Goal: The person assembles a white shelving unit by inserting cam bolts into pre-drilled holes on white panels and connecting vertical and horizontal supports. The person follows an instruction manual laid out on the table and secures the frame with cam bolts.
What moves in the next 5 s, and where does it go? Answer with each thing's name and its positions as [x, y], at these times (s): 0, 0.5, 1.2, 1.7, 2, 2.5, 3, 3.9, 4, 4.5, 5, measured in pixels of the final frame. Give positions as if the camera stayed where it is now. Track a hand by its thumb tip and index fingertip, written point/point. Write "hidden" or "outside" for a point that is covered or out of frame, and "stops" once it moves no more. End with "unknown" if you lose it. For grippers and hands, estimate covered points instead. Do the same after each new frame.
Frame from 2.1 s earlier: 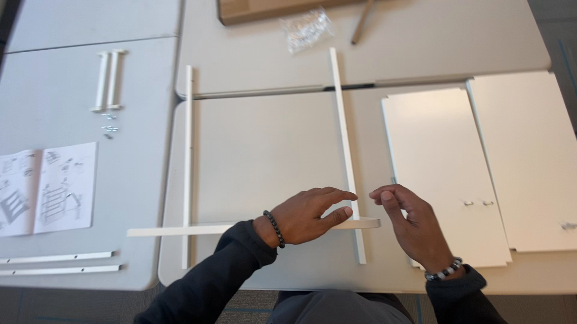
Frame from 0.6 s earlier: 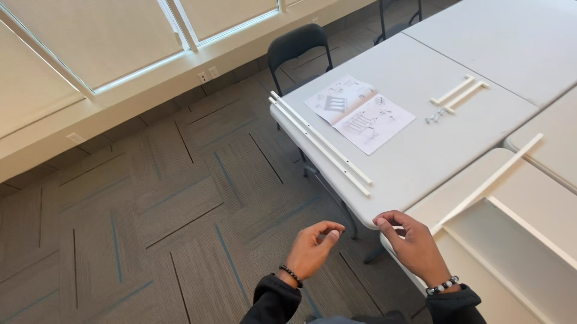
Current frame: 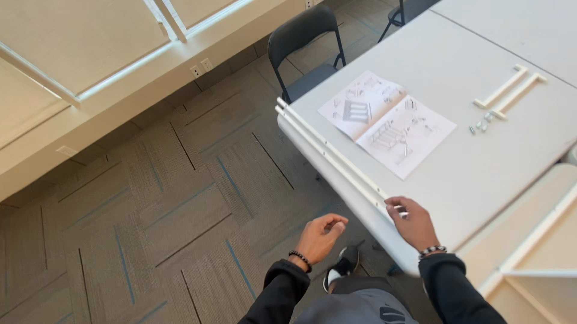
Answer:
long white square rod: [335, 151] [341, 161] [341, 131] [337, 113] [365, 109] [526, 206] outside outside outside outside outside
left hand: [342, 224]/[347, 224] [330, 163]/[335, 167] [343, 135]/[347, 140] [365, 141]/[363, 141] [398, 156]/[397, 147] outside outside outside outside outside outside
right hand: [388, 207]/[386, 204] [381, 195]/[377, 186] [380, 166]/[379, 167] [379, 154]/[378, 151] [408, 196]/[413, 181] outside outside outside outside outside outside

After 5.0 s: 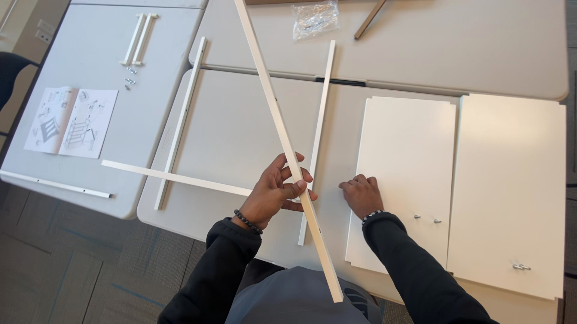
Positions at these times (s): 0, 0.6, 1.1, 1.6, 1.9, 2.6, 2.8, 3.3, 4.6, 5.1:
long white square rod: [286, 144] [303, 144] [311, 145] [308, 125] [314, 130] [308, 137] [316, 141] [317, 141] [314, 140] [307, 138]
small silver bolt: [343, 187] [332, 235] [328, 234] [307, 218] [294, 215] [298, 210] [303, 210] [304, 206] stops
left hand: [308, 182]/[304, 159] [318, 177]/[317, 153] [328, 177]/[324, 153] [320, 166]/[319, 145] [319, 171]/[322, 151] [308, 155]/[313, 140] [318, 184]/[319, 155] [319, 181]/[323, 154] [310, 182]/[315, 151] [305, 178]/[309, 152]
right hand: [347, 191]/[343, 188] [340, 234]/[345, 223] [333, 226]/[338, 215] [317, 216]/[320, 206] [305, 215]/[311, 207] [302, 212]/[308, 204] [305, 212]/[312, 203] [314, 214]/[313, 202] [296, 217]/[305, 204] [295, 216]/[304, 202]

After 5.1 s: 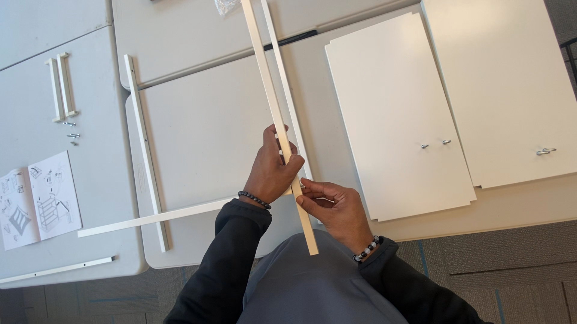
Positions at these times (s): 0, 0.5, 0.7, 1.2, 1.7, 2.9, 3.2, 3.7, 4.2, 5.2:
left hand: [293, 157]/[284, 127] [293, 139]/[286, 126] stops
right hand: [299, 202]/[302, 183] [303, 193]/[303, 175] [305, 187]/[302, 175] [303, 174]/[305, 195] [306, 167]/[307, 200] [300, 174]/[302, 187] [306, 166]/[304, 188] [299, 178]/[303, 188] [299, 172]/[308, 195] [300, 164]/[308, 202]

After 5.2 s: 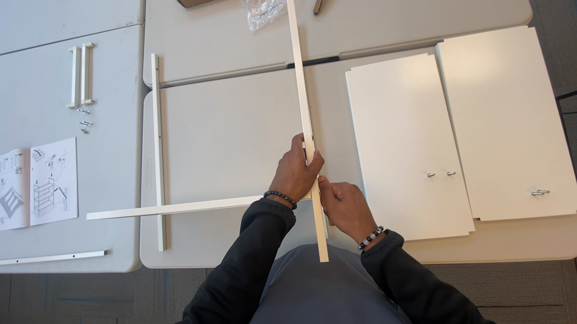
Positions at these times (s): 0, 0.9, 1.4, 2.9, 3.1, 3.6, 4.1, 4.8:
long white square rod: [307, 122] [307, 121] [311, 122] [307, 135] [308, 134] [302, 125] stops
left hand: [318, 154]/[309, 140] [320, 158]/[309, 143] [320, 161]/[309, 144] [314, 156]/[310, 140] [310, 156]/[308, 140] [275, 183]/[278, 170] [234, 269]/[244, 260] outside
right hand: [322, 177]/[326, 214] [327, 179]/[324, 202] [325, 190]/[325, 208] [304, 202]/[314, 192] [308, 201]/[315, 189] [335, 190]/[330, 185] [290, 240]/[281, 239] outside

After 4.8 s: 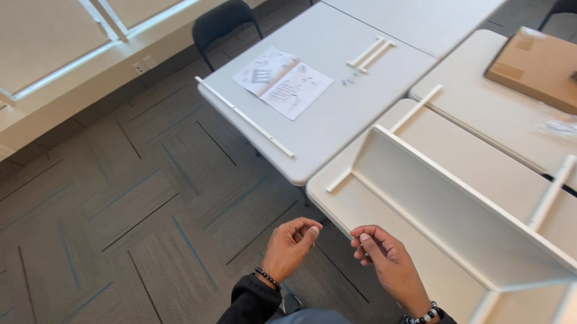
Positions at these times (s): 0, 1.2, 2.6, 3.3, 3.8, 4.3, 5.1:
long white square rod: [244, 117] [244, 117] [244, 117] [244, 117] [244, 120] [249, 104] [316, 61]
small silver bolt: [343, 83] [343, 83] hidden [280, 84] [251, 115] [259, 103] [287, 83]
left hand: [316, 228]/[322, 232] [238, 124]/[242, 128] [339, 94]/[339, 95] [279, 91]/[282, 91] [248, 123]/[252, 123] [256, 111]/[261, 112] [288, 91]/[290, 94]
right hand: [364, 237]/[350, 237] [271, 119]/[268, 125] [326, 86]/[325, 90] [304, 101]/[303, 106] [278, 149]/[282, 144] [278, 140]/[280, 141] [298, 102]/[288, 103]

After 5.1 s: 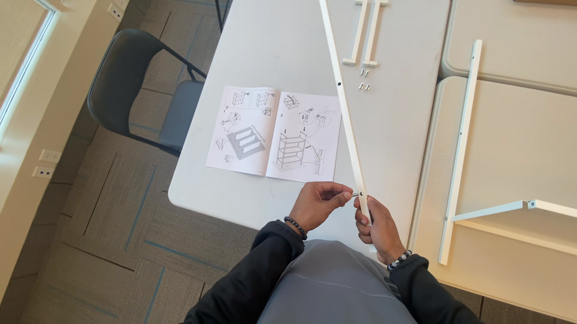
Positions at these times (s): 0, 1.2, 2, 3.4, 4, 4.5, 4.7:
long white square rod: [345, 112] [376, 110] [401, 111] [498, 140] [519, 149] [527, 160] [535, 162]
small silver bolt: [355, 194] [377, 186] [412, 182] outside outside outside outside
left hand: [352, 196]/[350, 192] [374, 189]/[371, 184] [402, 186]/[408, 166] [530, 202]/[521, 177] [528, 217]/[528, 193] [533, 232]/[532, 208] [536, 234]/[540, 211]
right hand: [370, 200]/[355, 205] [383, 193]/[365, 203] [411, 195]/[390, 196] [534, 223]/[522, 195] [540, 233]/[506, 217] [544, 248]/[508, 227] [526, 246]/[511, 220]

